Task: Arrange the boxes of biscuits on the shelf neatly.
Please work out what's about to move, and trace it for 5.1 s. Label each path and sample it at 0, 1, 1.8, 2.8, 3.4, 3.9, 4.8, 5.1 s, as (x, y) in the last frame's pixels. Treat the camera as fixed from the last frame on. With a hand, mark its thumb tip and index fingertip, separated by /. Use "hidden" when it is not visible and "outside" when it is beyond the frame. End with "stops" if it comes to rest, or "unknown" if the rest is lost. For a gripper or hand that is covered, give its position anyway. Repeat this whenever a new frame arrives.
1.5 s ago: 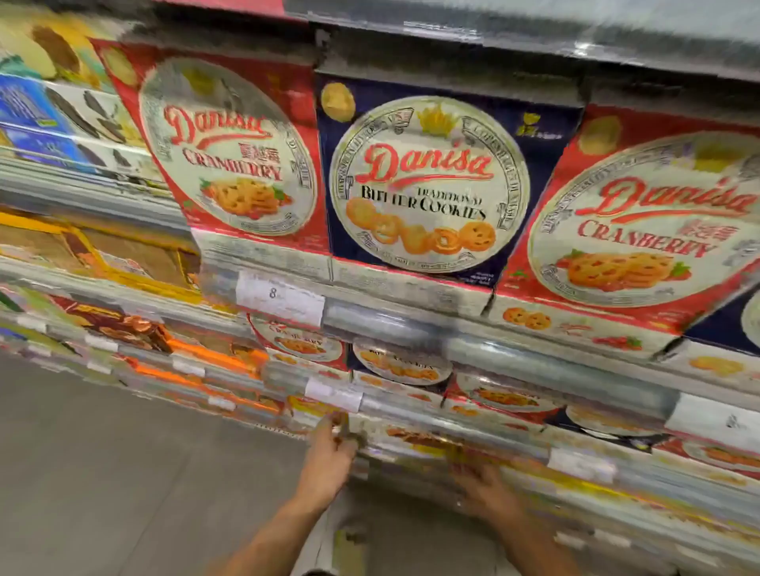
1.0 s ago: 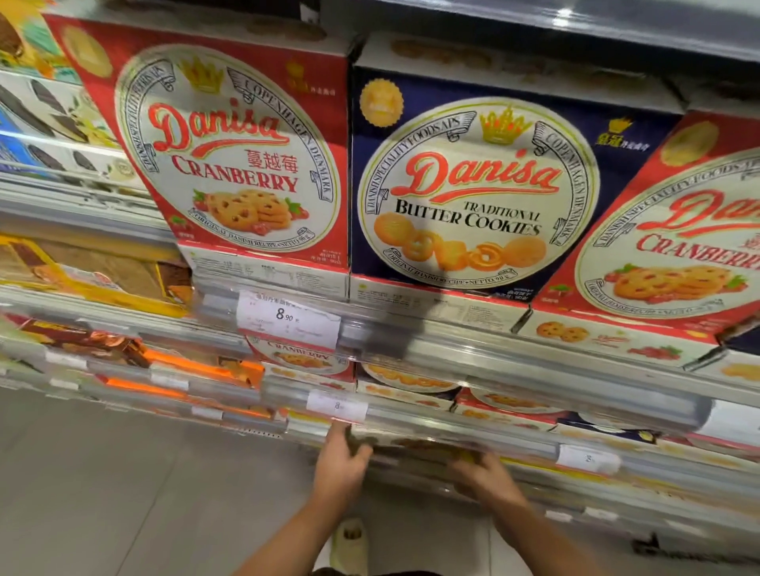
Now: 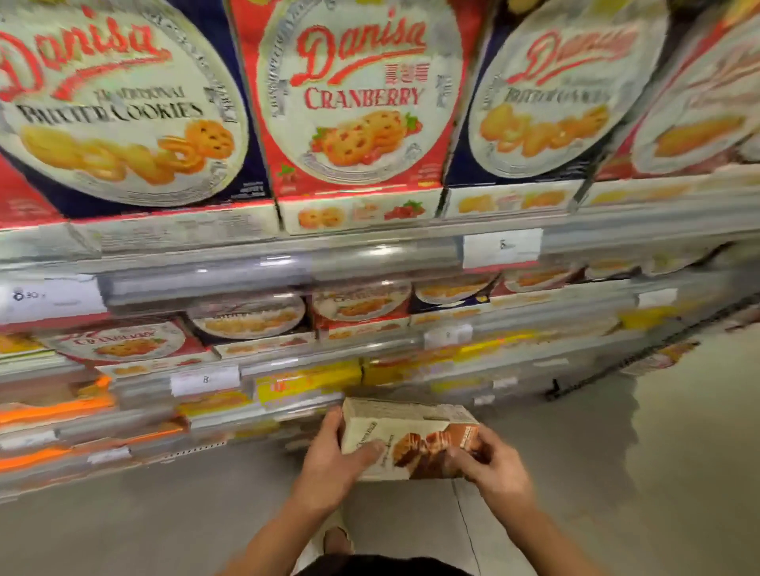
cream and brown wafer box: (410, 443) (732, 529) (689, 366) (725, 381) (675, 425) (728, 559) (532, 511) (484, 490)
yellow Nabati wafer box: (651, 316) (651, 316) (651, 316) (671, 313) (685, 347) (640, 403) (436, 420) (394, 414)
left hand: (381, 447)/(365, 416) (697, 502)/(666, 473) (676, 353)/(645, 338) (741, 386)/(680, 386) (664, 438)/(638, 427) outside/(639, 539) (513, 556)/(451, 505) (456, 535)/(398, 494)
right hand: (445, 453)/(452, 438) outside outside/(737, 359) (687, 302)/(682, 308) (732, 362)/(703, 362) (705, 443)/(674, 400) (521, 461)/(459, 437) (447, 373)/(414, 350)

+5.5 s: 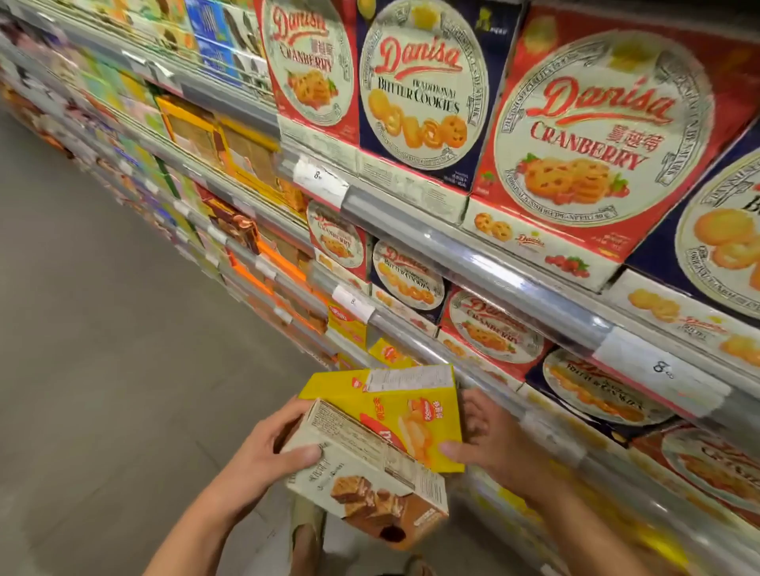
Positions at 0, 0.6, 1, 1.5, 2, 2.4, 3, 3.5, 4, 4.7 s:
cream and brown wafer box: (368, 477) (315, 413) (324, 410) (345, 398) (363, 388) (372, 386) (364, 391) (369, 385) (389, 425) (515, 525)
yellow Nabati wafer box: (392, 410) (359, 369) (369, 370) (377, 348) (380, 343) (385, 343) (389, 345) (391, 345) (403, 355) (403, 355)
left hand: (324, 450)/(335, 411) (305, 397)/(323, 372) (313, 387)/(328, 370) (333, 378)/(345, 358) (358, 374)/(367, 353) (366, 378)/(371, 358) (365, 386)/(370, 367) (369, 380)/(371, 361) (366, 394)/(368, 384) (487, 473)/(505, 445)
right hand: (433, 450)/(443, 401) (380, 424)/(421, 411) (385, 416)/(419, 401) (408, 397)/(424, 391) (414, 398)/(429, 378) (417, 395)/(440, 376) (420, 394)/(436, 377) (420, 385)/(437, 373) (425, 452)/(440, 438) (541, 575)/(582, 562)

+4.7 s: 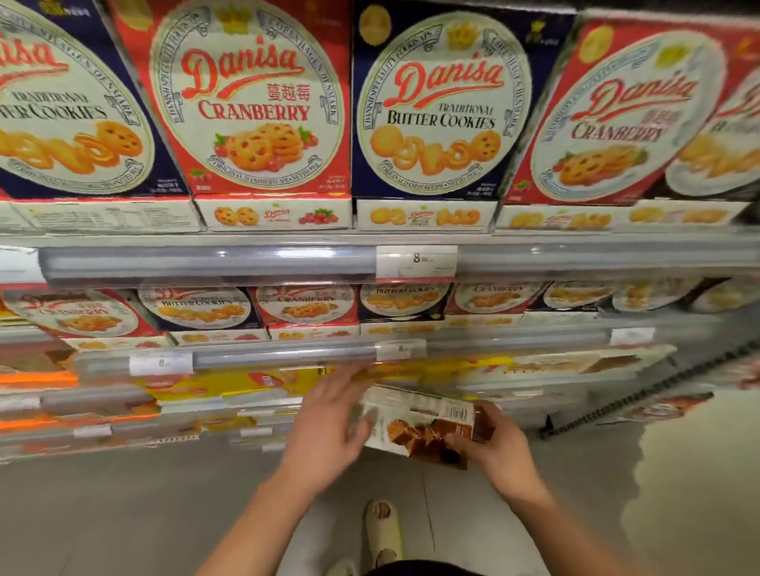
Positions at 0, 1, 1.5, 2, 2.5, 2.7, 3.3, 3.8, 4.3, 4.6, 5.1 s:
cream and brown wafer box: (416, 428) (666, 471) (695, 446) (710, 422) (667, 368) (659, 365) (663, 354) (653, 358) (653, 359) (649, 359) (636, 362)
left hand: (373, 412)/(374, 381) (496, 419)/(484, 369) (583, 421)/(552, 400) (687, 416)/(669, 384) (687, 386)/(666, 360) (689, 387)/(657, 367) (688, 367)/(653, 346) (675, 369)/(658, 341) (675, 367)/(659, 340) (663, 369)/(630, 345) (696, 385)/(648, 363)
right hand: (447, 443)/(462, 412) (736, 512)/outside outside outside (749, 377)/(739, 352) (739, 366)/(726, 342) (723, 358)/(720, 334) (715, 348)/(703, 329) (727, 347)/(705, 328) (716, 356)/(705, 336) (712, 384)/(693, 341)

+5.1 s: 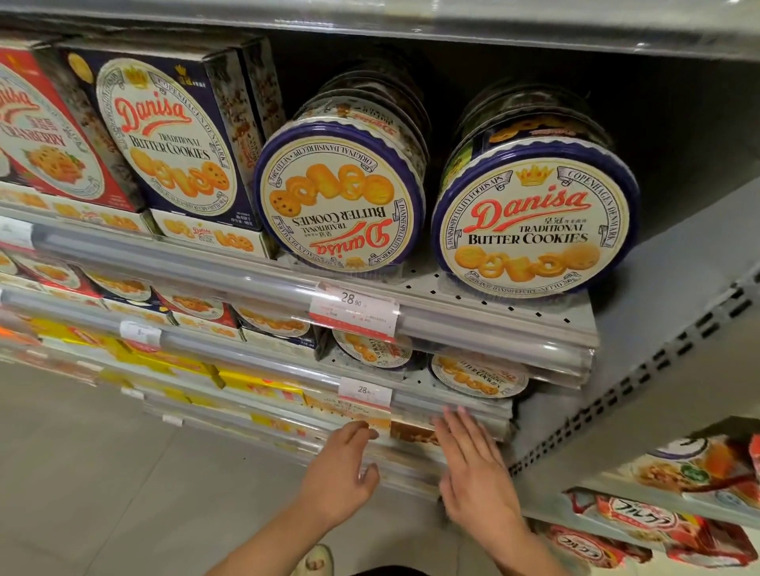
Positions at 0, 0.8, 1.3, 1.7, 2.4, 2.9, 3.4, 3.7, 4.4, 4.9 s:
red Danisa cranberry cookie box: (199, 311) (199, 311) (199, 311) (199, 311) (199, 311) (199, 305) (202, 305) (205, 303) (168, 362) (139, 382)
left hand: (376, 463)/(378, 429) (238, 397)/(220, 348) (216, 411)/(212, 349) (162, 409)/(177, 360) (113, 391)/(118, 336) (103, 386)/(99, 325) (98, 379)/(97, 322) (100, 378)/(101, 322) (89, 372)/(102, 320) outside
right hand: (448, 482)/(442, 422) (420, 463)/(430, 413) (313, 448)/(323, 391) (293, 431)/(311, 382) (198, 370)/(214, 316) (152, 319)/(170, 284) (162, 319)/(171, 286) (168, 315)/(172, 280) (115, 382)/(119, 334) (81, 390)/(97, 346)

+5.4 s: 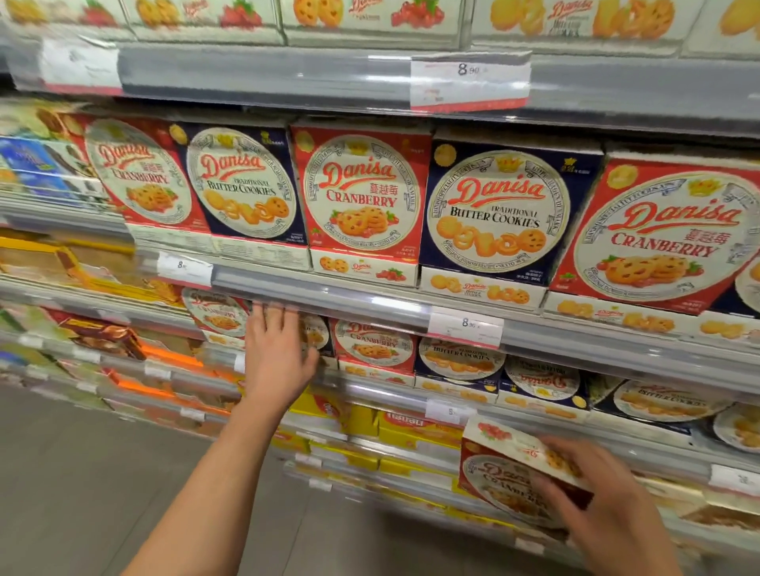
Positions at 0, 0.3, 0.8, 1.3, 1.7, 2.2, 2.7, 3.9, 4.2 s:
red Danisa cranberry cookie box: (522, 477) (499, 469) (468, 467) (445, 447) (393, 422) (288, 362) (279, 346) (273, 418) (259, 417)
navy Danisa butter cookie box: (291, 336) (293, 337) (289, 352) (271, 437) (262, 447) (241, 428) (238, 425) (247, 457) (235, 454)
left hand: (308, 355)/(287, 316) (306, 347)/(292, 313) (271, 379)/(275, 332) (283, 453)/(264, 432) (266, 464)/(251, 439) (236, 434)/(249, 401) (235, 431)/(248, 399) (225, 465)/(240, 437) (218, 467)/(233, 439)
right hand: (529, 499)/(534, 440) (506, 488)/(511, 432) (470, 475)/(481, 426) (445, 456)/(450, 407) (394, 431)/(400, 390) (276, 370)/(279, 334) (269, 350)/(272, 319) (257, 423)/(258, 396) (244, 386)/(254, 375)

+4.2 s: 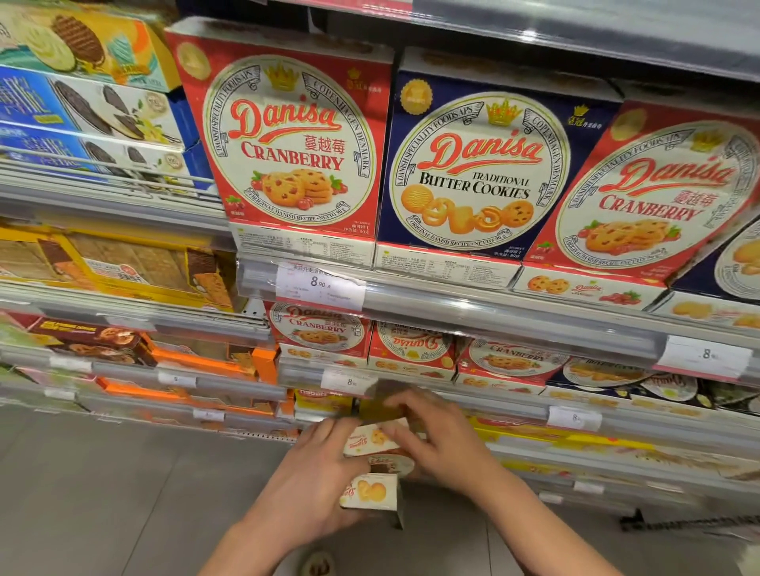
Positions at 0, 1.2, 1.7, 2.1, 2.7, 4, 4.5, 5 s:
red Danisa cranberry cookie box: (378, 447) (377, 446) (390, 453) (386, 454) (395, 454) (419, 365) (413, 353) (418, 351)
navy Danisa butter cookie box: (362, 495) (363, 495) (378, 502) (373, 503) (391, 509) (345, 458) stops
left hand: (369, 524)/(363, 481) (360, 540)/(352, 490) (372, 550)/(368, 495) (372, 547)/(361, 497) (400, 535)/(388, 490) (352, 472)/(341, 455) stops
right hand: (386, 424)/(382, 405) (444, 406)/(441, 354) (452, 388)/(443, 369) (458, 408)/(450, 378) (418, 476)/(396, 433) (467, 392)/(461, 352) (460, 370)/(450, 334) (467, 363)/(457, 327)

